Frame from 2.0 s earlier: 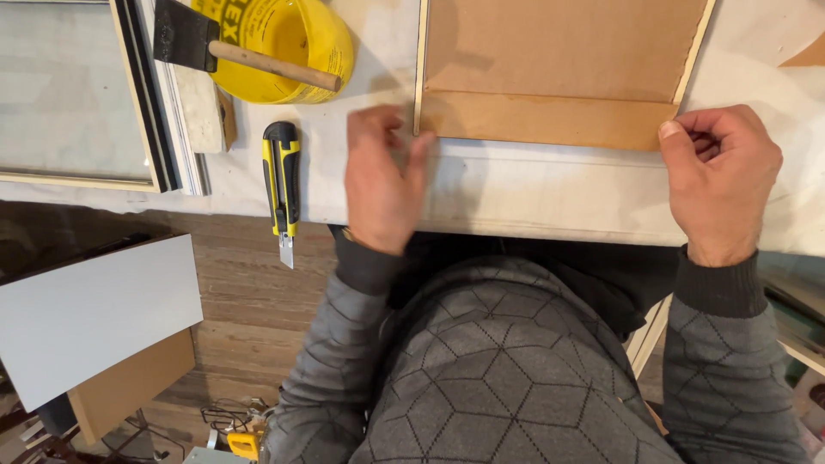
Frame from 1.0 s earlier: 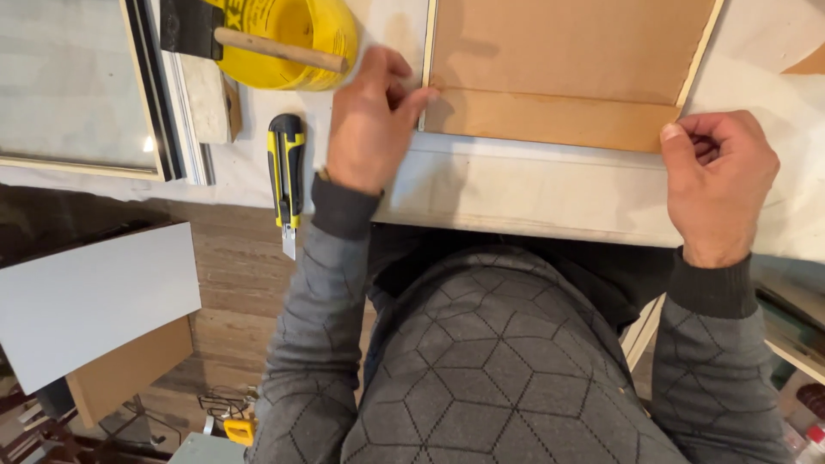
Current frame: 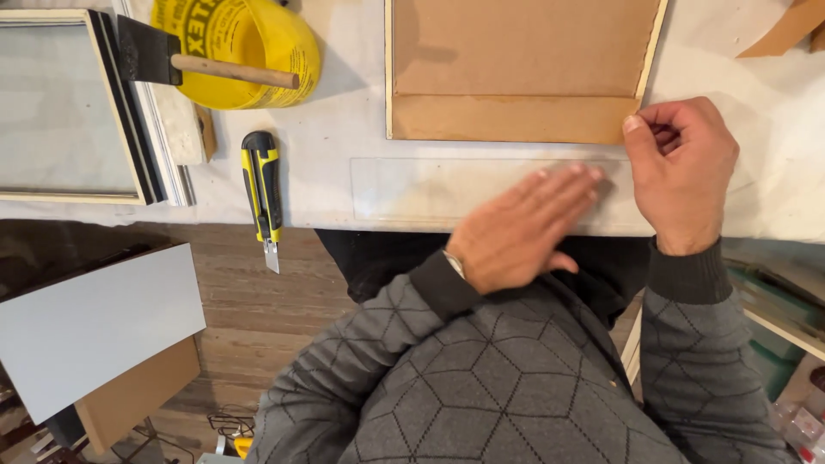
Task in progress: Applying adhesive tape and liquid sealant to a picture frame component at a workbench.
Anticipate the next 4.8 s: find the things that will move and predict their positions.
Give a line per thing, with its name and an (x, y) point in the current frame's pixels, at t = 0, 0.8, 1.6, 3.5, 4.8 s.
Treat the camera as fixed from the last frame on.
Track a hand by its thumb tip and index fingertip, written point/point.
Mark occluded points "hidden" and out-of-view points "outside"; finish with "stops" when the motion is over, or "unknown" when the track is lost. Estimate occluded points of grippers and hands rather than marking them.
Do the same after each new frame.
wooden picture frame with brown backing: (520, 45) (505, 54) (503, 54) (511, 49) (511, 49)
gray cloth: hidden outside outside outside (725, 173)
left hand: (572, 261)/(576, 172) (585, 245)/(586, 165) (583, 236)/(582, 173) (366, 177)/(356, 165) (372, 131)/(350, 131)
right hand: (636, 125)/(640, 131) (627, 133)/(639, 133) (621, 141)/(641, 138) outside (730, 160)/(724, 140)

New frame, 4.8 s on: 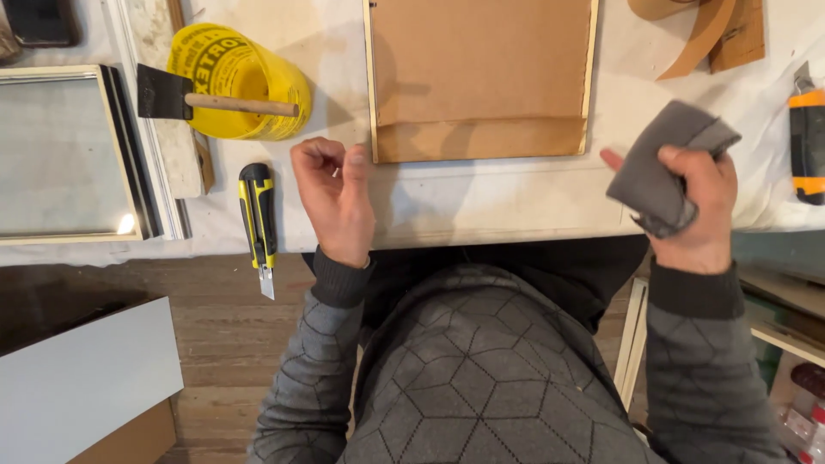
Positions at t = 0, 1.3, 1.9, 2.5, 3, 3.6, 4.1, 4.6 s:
wooden picture frame with brown backing: (481, 72) (473, 52) (473, 60) (470, 57) (478, 45) (471, 62) stops
brown paper tape strip: (481, 139) (518, 102) (501, 118) (548, 79) (509, 97) (510, 111) (509, 116) (532, 97)
gray cloth: (668, 165) (451, 156) (552, 73) (456, 122) (402, 144) (611, 56) (609, 57) (460, 130)
left hand: (363, 152)/(342, 155) (391, 134)/(370, 118) (395, 136)/(368, 124) (388, 130)/(360, 119) (389, 129)/(362, 116) (395, 130)/(371, 119) stops
right hand: (672, 155)/(664, 140) (485, 161)/(467, 124) (555, 103)/(561, 72) (483, 143)/(470, 100) (411, 167)/(417, 135) (615, 59)/(623, 45) (590, 83)/(600, 53) (486, 142)/(483, 105)

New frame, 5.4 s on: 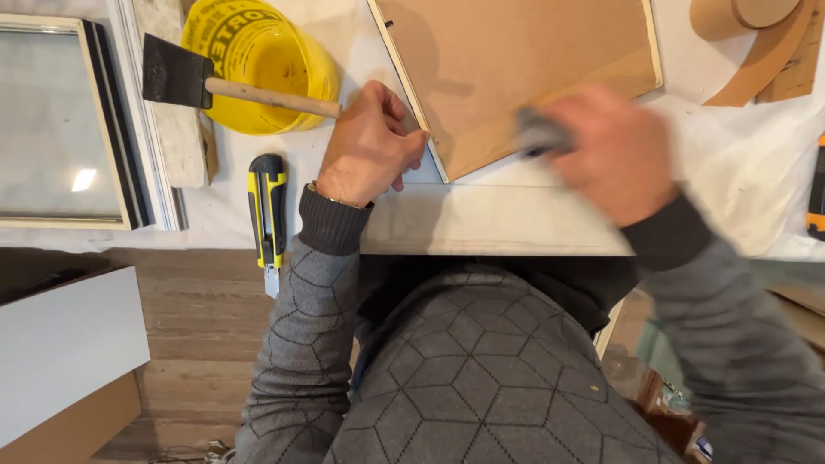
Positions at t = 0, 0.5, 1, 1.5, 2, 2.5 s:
brown paper tape strip: (535, 111) (542, 110) (555, 112) (554, 111) (560, 108) hidden
gray cloth: (543, 133) (532, 149) (510, 179) (463, 203) (472, 161) (632, 86)
right hand: (540, 163)/(534, 127) (534, 148)/(525, 134) (518, 171)/(500, 159) (487, 211)/(469, 177) (473, 180)/(464, 148) (627, 112)/(623, 80)

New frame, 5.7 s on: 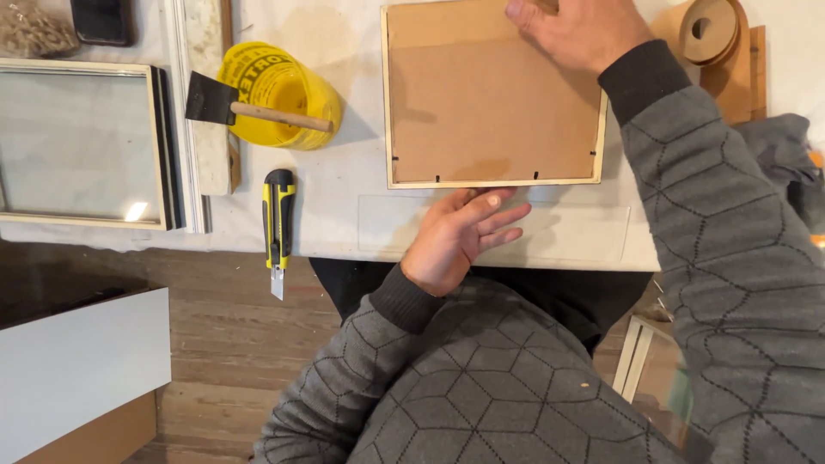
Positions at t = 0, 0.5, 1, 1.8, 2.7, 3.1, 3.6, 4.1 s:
brown paper tape strip: (490, 24) (498, 23) (503, 40) (503, 40) hidden hidden hidden hidden
brown paper tape strip: (732, 84) hidden hidden (494, 227) (455, 218) (489, 218) (501, 216) (500, 220)
black foam brush with wooden handle: (256, 112) (256, 112) (256, 112) (256, 112) (264, 105) (512, 113) (497, 220) (610, 239)
left hand: (490, 197)/(508, 184) (488, 202)/(502, 189) (508, 227)/(487, 173) (420, 230)/(407, 205) (404, 241)/(385, 267) (395, 252)/(404, 230) (410, 249)/(425, 229) (400, 255)/(416, 235)

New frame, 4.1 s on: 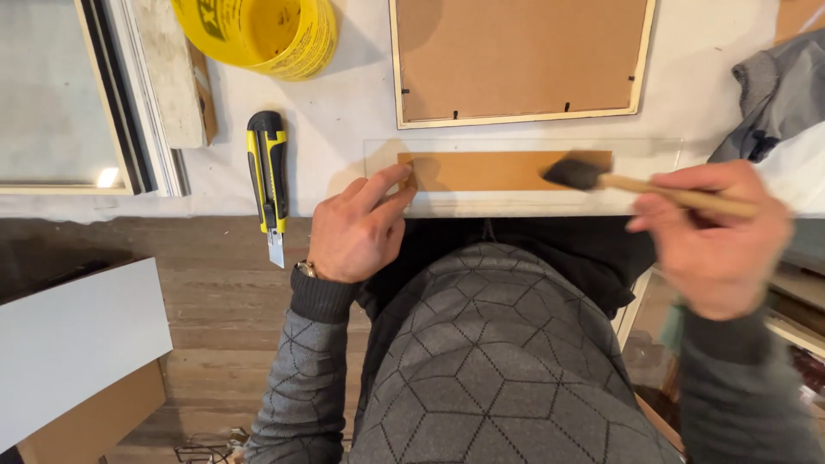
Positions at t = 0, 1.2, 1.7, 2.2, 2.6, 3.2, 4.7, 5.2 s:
brown paper tape strip: (505, 170) (499, 161) (480, 155) (449, 181) stops
black foam brush with wooden handle: (642, 188) (670, 186) (742, 147) (474, 147) (360, 156) (385, 169) (412, 182) (379, 174)
left hand: (391, 215)/(409, 192) (387, 216)/(409, 192) (386, 214)/(403, 191) (413, 250)/(416, 242) (415, 231)/(399, 247) (407, 217)/(398, 239) (405, 216)/(397, 239) (404, 215)/(402, 233)
right hand: (647, 188)/(662, 177) (679, 170)/(692, 181) (785, 152)/(780, 150) (476, 168)/(480, 142) (373, 181)/(361, 155) (398, 191)/(388, 164) (429, 201)/(424, 180) (405, 195)/(402, 171)

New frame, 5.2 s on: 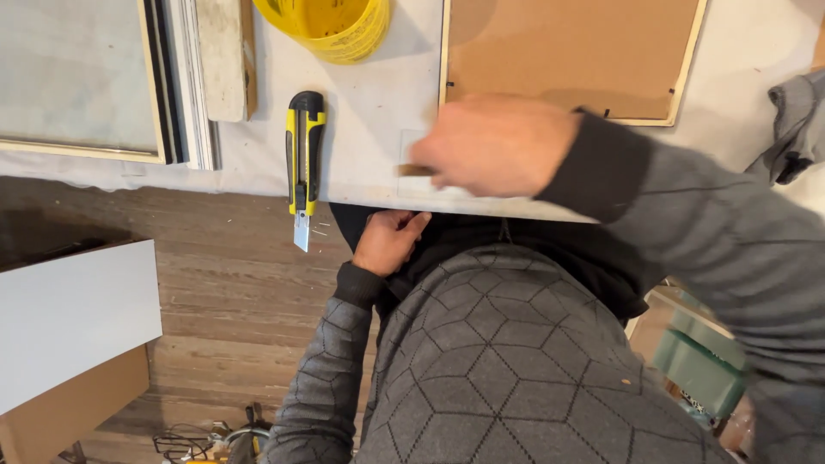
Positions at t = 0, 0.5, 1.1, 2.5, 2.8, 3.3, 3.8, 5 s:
brown paper tape strip: (530, 173) (530, 173) (530, 173) (530, 173) (530, 173) (567, 181) (554, 174) (577, 101)
black foam brush with wooden handle: (415, 170) (377, 175) (755, 219) hidden outside stops
left hand: (426, 215)/(421, 232) (426, 215)/(421, 231) (430, 220)/(430, 232) (423, 213)/(413, 236) (423, 213)/(416, 235) (429, 216)/(425, 225) (492, 260)/(473, 250) (453, 106)/(432, 67)
right hand: (443, 192)/(441, 168) (404, 186)/(398, 165) (766, 228)/(771, 238) (337, 7)/outside (655, 91)/(653, 72) (669, 226)/(665, 204) (642, 187)/(635, 176) (672, 114)/(679, 120)

